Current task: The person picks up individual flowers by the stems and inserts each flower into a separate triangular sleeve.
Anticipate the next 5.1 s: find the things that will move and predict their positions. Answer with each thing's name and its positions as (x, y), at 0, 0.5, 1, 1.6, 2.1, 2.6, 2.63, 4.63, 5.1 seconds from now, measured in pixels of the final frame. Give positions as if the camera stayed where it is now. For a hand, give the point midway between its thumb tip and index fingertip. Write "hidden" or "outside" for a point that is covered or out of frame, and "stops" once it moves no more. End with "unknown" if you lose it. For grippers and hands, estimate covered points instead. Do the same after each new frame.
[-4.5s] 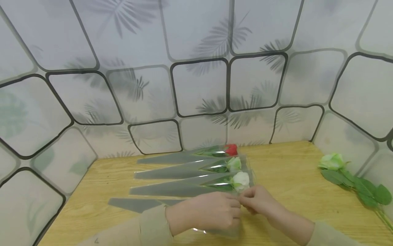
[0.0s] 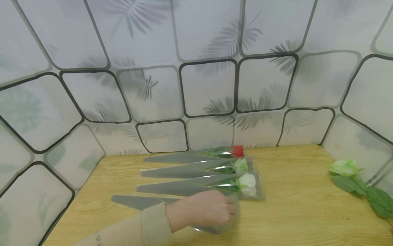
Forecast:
pale green rose with leafy stem: (373, 197) hidden hidden (313, 154) (312, 147) (308, 152) (307, 152) (260, 184) (255, 187)
left hand: (223, 214) (224, 214) (225, 213) (226, 214) (227, 214) (227, 212) (227, 212) (235, 200) (237, 201)

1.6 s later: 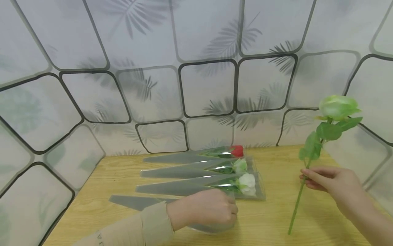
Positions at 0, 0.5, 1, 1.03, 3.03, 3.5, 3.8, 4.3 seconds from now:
pale green rose with leafy stem: (312, 154) (311, 147) (307, 152) (306, 152) (260, 184) (254, 187) (254, 187) hidden
grey and clear triangular sleeve: (182, 211) (182, 212) (182, 212) (182, 212) (187, 213) (186, 213) (185, 215) (187, 219)
left hand: (225, 214) (226, 214) (227, 212) (227, 212) (235, 200) (237, 201) (234, 201) (237, 199)
right hand: (301, 173) (291, 163) (281, 166) (281, 167) (246, 192) (243, 193) (247, 189) unknown

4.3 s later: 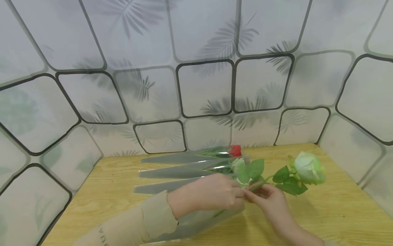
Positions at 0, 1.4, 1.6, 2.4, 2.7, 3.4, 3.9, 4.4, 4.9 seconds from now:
pale green rose with leafy stem: hidden (242, 191) (241, 191) (232, 202) (233, 199) (231, 198) (230, 199) (226, 202) (225, 206)
grey and clear triangular sleeve: (185, 219) (189, 211) (188, 212) (189, 217) (189, 218) (190, 217) (189, 212) (188, 219) (187, 221)

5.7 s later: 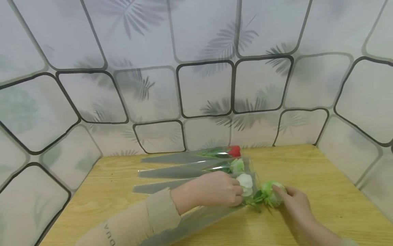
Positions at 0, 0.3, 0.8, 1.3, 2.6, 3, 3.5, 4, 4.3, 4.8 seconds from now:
pale green rose with leafy stem: (221, 208) (219, 207) (209, 207) (199, 206) (190, 212) (190, 210) (202, 197) (202, 198) (201, 200) (203, 204)
grey and clear triangular sleeve: (187, 219) (186, 219) (187, 217) (185, 214) (184, 215) (185, 212) (197, 199) (198, 198) (197, 201) (199, 205)
left hand: (231, 196) (232, 195) (234, 190) (232, 183) (236, 181) (240, 181) (210, 200) (200, 202) (200, 204) (200, 208)
right hand: (276, 184) (271, 174) (255, 170) (246, 180) (238, 186) (241, 182) (254, 180) unknown

